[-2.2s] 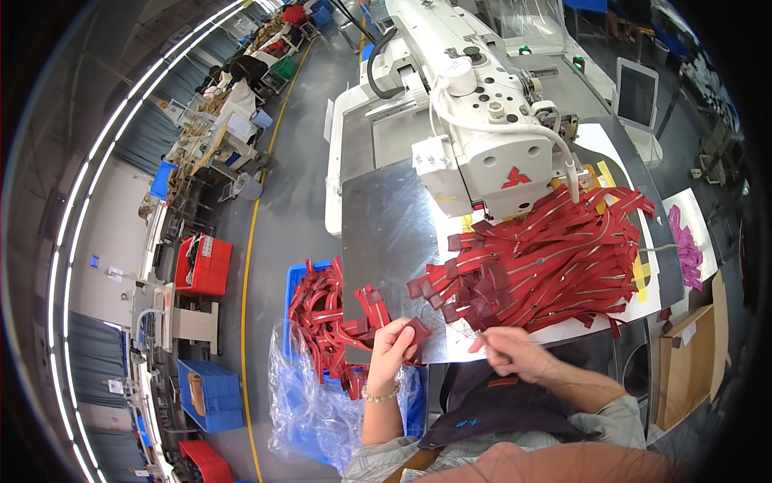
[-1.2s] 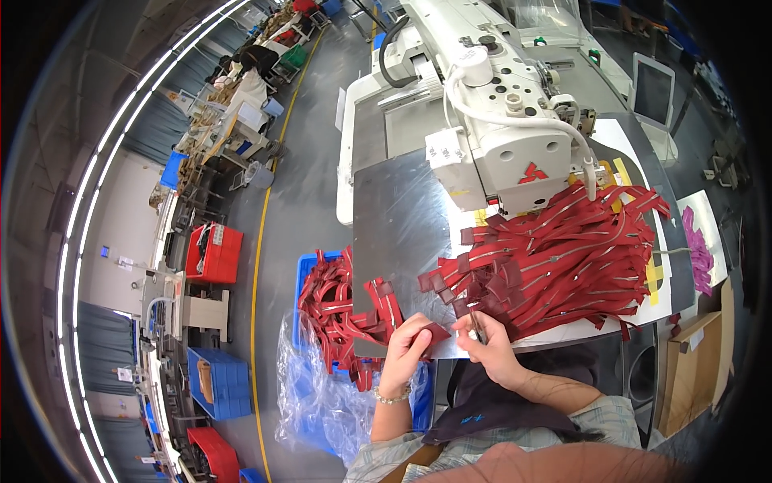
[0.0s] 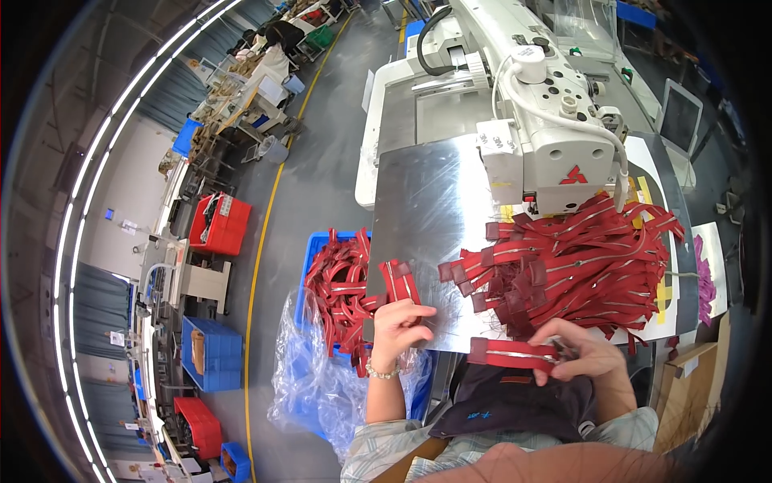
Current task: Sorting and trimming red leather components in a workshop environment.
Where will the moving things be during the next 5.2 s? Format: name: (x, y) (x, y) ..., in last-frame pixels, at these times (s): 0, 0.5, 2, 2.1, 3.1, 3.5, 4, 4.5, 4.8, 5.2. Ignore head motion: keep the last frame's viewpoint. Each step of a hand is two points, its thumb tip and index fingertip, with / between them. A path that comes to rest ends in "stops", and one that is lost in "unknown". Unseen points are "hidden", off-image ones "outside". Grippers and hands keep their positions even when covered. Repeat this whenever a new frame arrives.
metal thread snips: (562, 349) (662, 280) (473, 326) (474, 322) (459, 322) (453, 320) (463, 315) (472, 322) (474, 322) (438, 338)
red zipper with leather tabs: (516, 354) (596, 294) hidden hidden hidden hidden hidden hidden hidden hidden
red zipper with leather tabs: (404, 287) (404, 287) (412, 289) (413, 288) (413, 322) stops
red zipper with leather tabs: hidden hidden hidden hidden (357, 323) (325, 317) (305, 316) (303, 324) (290, 326) (281, 327)
left hand: (428, 316)/(425, 308) (446, 308)/(440, 307) (441, 306)/(445, 308) (441, 306)/(445, 309) (353, 332)/(332, 319) (312, 321)/(292, 311) (273, 314)/(276, 310) (277, 306)/(283, 302) (254, 308)/(259, 295) (262, 305)/(253, 324)
right hand: (551, 376)/(533, 345) (641, 296)/(641, 273) (470, 306)/(462, 316) (472, 305)/(463, 317) (441, 333)/(439, 330) (434, 331)/(431, 327) (445, 327)/(443, 324) (454, 330)/(451, 327) (456, 329)/(453, 326) (437, 341)/(431, 335)

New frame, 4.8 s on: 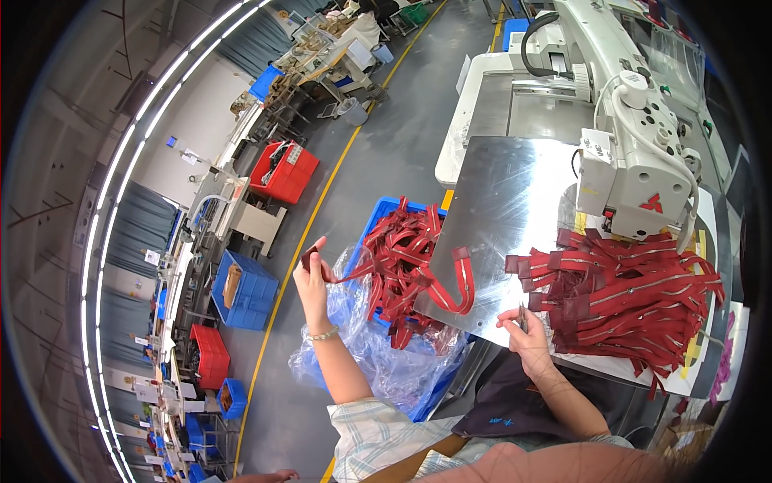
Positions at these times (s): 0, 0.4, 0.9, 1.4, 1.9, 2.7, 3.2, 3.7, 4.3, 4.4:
metal thread snips: (523, 320) (486, 326) (494, 323) hidden hidden (503, 315) (540, 349) (675, 338) (713, 280) (707, 280)
red zipper with leather tabs: (462, 308) (462, 308) (462, 308) (459, 311) (471, 320) (479, 316) (508, 348) (611, 337) (643, 282) (643, 285)
red zipper with leather tabs: (346, 277) (341, 274) (341, 284) (351, 278) (391, 291) hidden hidden (446, 328) (471, 313) (479, 307)
left hand: (315, 250)/(323, 240) (329, 247)/(312, 265) (330, 254)/(318, 266) (336, 264)/(333, 263) (397, 285)/(392, 285) (460, 307)/(465, 304) (464, 310)/(459, 296) (461, 317)/(459, 321) (492, 308)/(488, 311) (500, 304)/(495, 307)
right hand: (505, 322)/(503, 319) (485, 328)/(480, 321) (489, 327)/(484, 318) (474, 328)/(464, 311) (481, 339)/(477, 316) (478, 326)/(490, 292) (529, 381)/(522, 363) (654, 354)/(660, 351) (697, 281)/(700, 285) (694, 279)/(699, 280)

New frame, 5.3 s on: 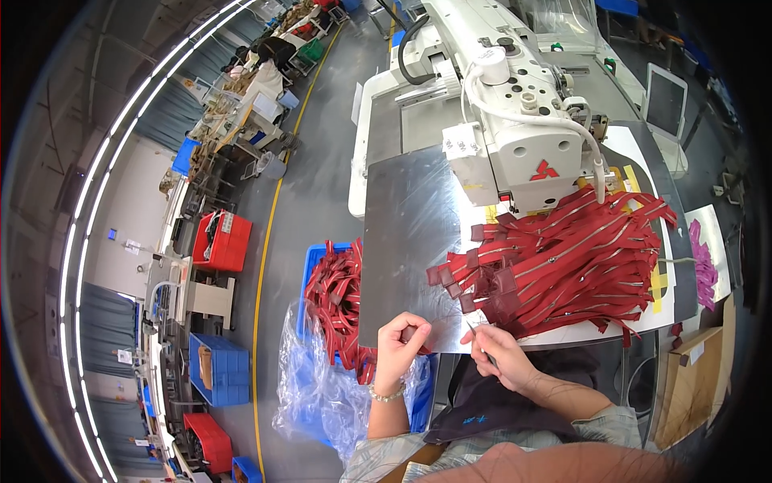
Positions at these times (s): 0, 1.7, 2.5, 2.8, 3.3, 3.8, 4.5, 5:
metal thread snips: (482, 345) (473, 342) (471, 339) (472, 337) (464, 329) (442, 335) (444, 326) (449, 308)
red zipper with leather tabs: (413, 339) (412, 341) (412, 340) (413, 342) (429, 339) (416, 338) (415, 338) (422, 328)
left hand: (427, 324)/(427, 327) (427, 328)/(426, 331) (429, 327)/(427, 331) (431, 332)/(429, 335) (421, 330)/(424, 326) (408, 332)/(406, 325) (407, 323)/(399, 305) (420, 343)/(413, 328)
right hand: (479, 333)/(464, 345) (471, 325)/(459, 339) (472, 324)/(458, 338) (471, 322)/(460, 337) (442, 341)/(440, 331) (421, 353)/(419, 335) (422, 337)/(425, 335) (430, 317)/(432, 317)

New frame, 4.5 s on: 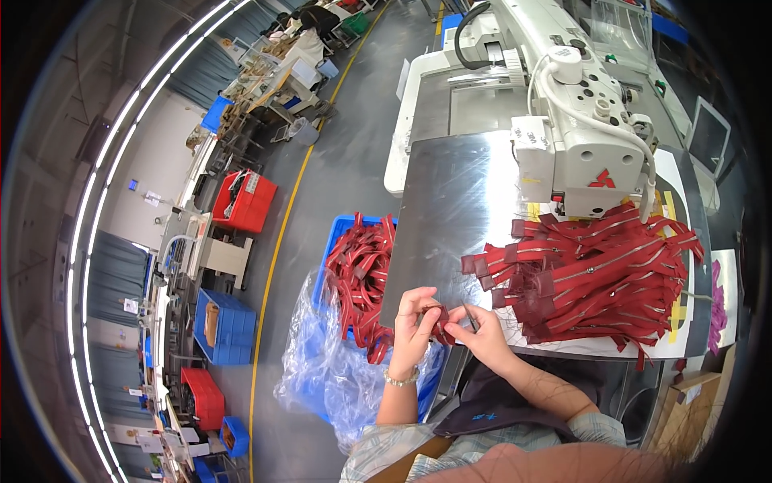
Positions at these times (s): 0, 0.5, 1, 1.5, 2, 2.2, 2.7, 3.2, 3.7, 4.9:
metal thread snips: (472, 319) (480, 301) (457, 315) (463, 333) (488, 329) (504, 323) (498, 339) (491, 357) (691, 309) (523, 340)
red zipper with leather tabs: (442, 326) (449, 317) (437, 319) (443, 335) (460, 329) (475, 328) (465, 383) (458, 370) (612, 308) hidden
red zipper with leather tabs: hidden hidden hidden hidden hidden hidden hidden (308, 340) (390, 311) (447, 323)
left hand: (436, 310)/(431, 290) (444, 332)/(438, 316) (430, 319)/(424, 328) (421, 324)/(419, 319) (410, 315)/(407, 321) (415, 334)/(413, 335) (400, 368)/(398, 367) (287, 342)/(293, 346) (408, 303)/(406, 303) (456, 307)/(457, 313)
right hand: (449, 326)/(451, 325) (459, 307)/(461, 307) (438, 327)/(441, 307) (444, 344)/(449, 328) (464, 334)/(469, 335) (477, 331)/(480, 333) (461, 396)/(447, 383) (477, 380)/(464, 368) (662, 330)/(667, 297) (526, 328)/(506, 340)

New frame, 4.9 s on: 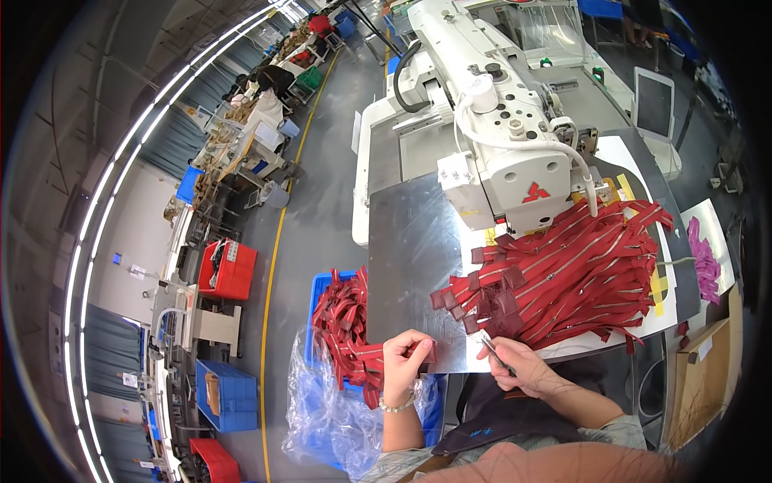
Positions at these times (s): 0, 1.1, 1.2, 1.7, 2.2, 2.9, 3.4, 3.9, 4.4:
metal thread snips: (498, 356) (489, 348) (489, 352) (487, 348) (489, 350) (485, 347) (461, 353) (471, 348) (469, 353)
red zipper with leather tabs: (425, 356) (424, 358) (423, 358) (422, 359) (422, 360) (422, 360) (434, 362) (444, 358) (443, 364)
left hand: (429, 340)/(432, 345) (428, 346)/(430, 348) (426, 346)/(429, 348) (425, 348)/(428, 349) (424, 347)/(427, 349) (424, 348)/(426, 350) (433, 353)/(433, 354) (434, 367)/(436, 365) (436, 374)/(435, 363)
right hand: (498, 345)/(483, 360) (486, 329)/(472, 341) (486, 331)/(471, 343) (486, 329)/(470, 339) (487, 330)/(472, 341) (483, 328)/(471, 339) (438, 366)/(442, 359) (449, 359)/(455, 352) (444, 368)/(451, 364)

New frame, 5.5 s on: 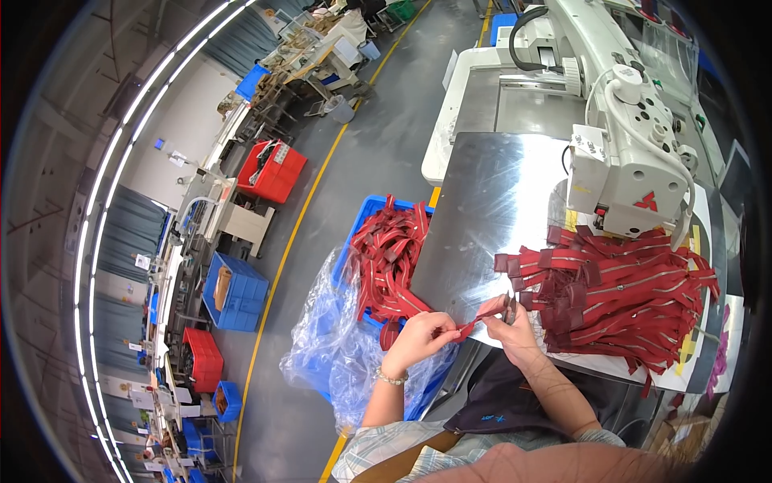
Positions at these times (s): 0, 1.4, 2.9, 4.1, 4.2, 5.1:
metal thread snips: (510, 309) (516, 304) (502, 324) (507, 317) (508, 318) (503, 323)
red zipper with leather tabs: (470, 325) (479, 317) (469, 339) (471, 338) (471, 338) (461, 340)
left hand: (457, 333)/(451, 333) (471, 346)/(461, 340) (455, 335)/(454, 333) (456, 341)/(455, 337) (456, 340)/(455, 337) (439, 321)/(438, 318)
right hand: (484, 318)/(490, 312) (490, 312)/(494, 307) (492, 333)/(487, 331) (500, 320)/(495, 319) (501, 320)/(496, 319) (494, 327)/(488, 325)

